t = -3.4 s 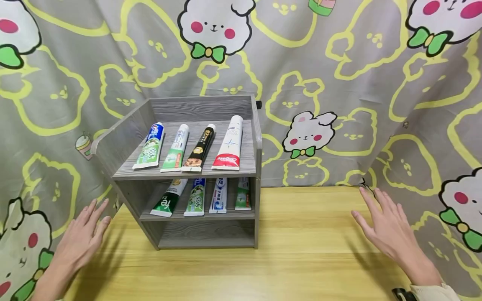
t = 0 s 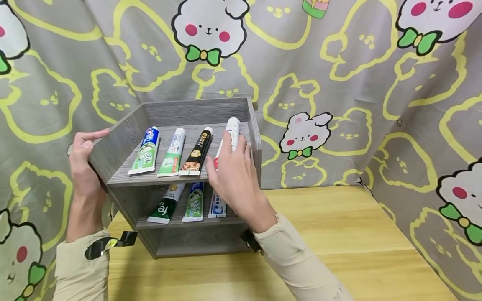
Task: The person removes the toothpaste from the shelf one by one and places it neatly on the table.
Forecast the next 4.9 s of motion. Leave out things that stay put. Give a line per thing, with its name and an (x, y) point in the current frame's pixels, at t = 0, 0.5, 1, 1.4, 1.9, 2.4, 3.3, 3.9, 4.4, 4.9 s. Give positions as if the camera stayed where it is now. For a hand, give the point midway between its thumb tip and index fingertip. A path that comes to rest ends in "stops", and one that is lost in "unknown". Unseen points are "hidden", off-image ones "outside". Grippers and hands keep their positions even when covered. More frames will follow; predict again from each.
white and red Colgate toothpaste tube: (230, 140) (227, 139) (226, 137) (226, 136) (219, 136) (249, 149) (301, 175) (299, 179) (294, 185) (288, 193)
right hand: (218, 144) (221, 148) (222, 143) (222, 143) (218, 152) (245, 167) (306, 179) (302, 182) (297, 183) (292, 193)

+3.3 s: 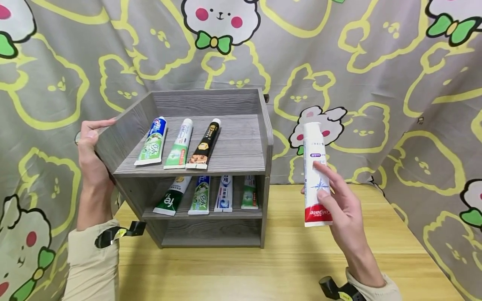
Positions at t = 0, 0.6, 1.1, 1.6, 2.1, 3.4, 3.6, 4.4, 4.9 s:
white and red Colgate toothpaste tube: (316, 174) (312, 177) (306, 184) (299, 191) (295, 194) (288, 205) (289, 205) stops
right hand: (320, 178) (314, 180) (308, 181) (301, 190) (298, 197) (292, 212) (293, 213) (294, 212) (293, 203)

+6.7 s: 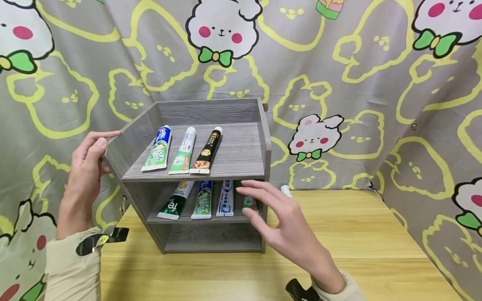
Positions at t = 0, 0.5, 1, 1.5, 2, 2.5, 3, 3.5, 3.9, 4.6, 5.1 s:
black and gold toothpaste tube: (207, 151) (207, 151) (207, 151) (210, 143) (209, 141) (208, 139) (214, 134) (223, 137) (239, 141) (284, 158) (321, 173)
right hand: (241, 202) (217, 169) (203, 145) (198, 148) (205, 148) (205, 141) (208, 139) (219, 146) (238, 153) (282, 177) (320, 182)

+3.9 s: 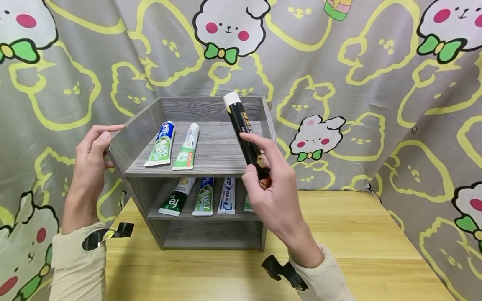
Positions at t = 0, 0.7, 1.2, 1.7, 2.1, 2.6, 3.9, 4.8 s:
black and gold toothpaste tube: (247, 140) (291, 158) (326, 174) (324, 179) (321, 180) (318, 184) (313, 201) (308, 206)
right hand: (246, 152) (289, 177) (324, 183) (323, 188) (324, 187) (320, 192) (316, 207) (312, 213)

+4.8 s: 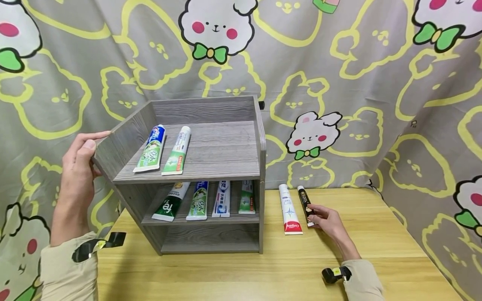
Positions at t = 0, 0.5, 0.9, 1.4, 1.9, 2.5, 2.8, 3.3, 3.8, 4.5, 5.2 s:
right hand: (311, 213) (311, 215) (312, 215) (312, 215) (312, 209) (306, 201) (303, 199) (283, 208) (243, 215) (196, 165) (170, 145)

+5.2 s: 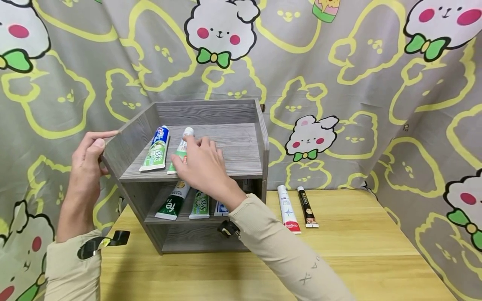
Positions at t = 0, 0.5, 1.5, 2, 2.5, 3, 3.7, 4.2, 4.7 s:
white and light green toothpaste tube: (181, 149) (183, 146) (188, 141) (192, 135) (199, 145) (214, 159) (238, 177) (265, 181) (292, 182)
right hand: (176, 145) (174, 154) (182, 148) (186, 143) (196, 153) (217, 165) (241, 191) (269, 201) (297, 200)

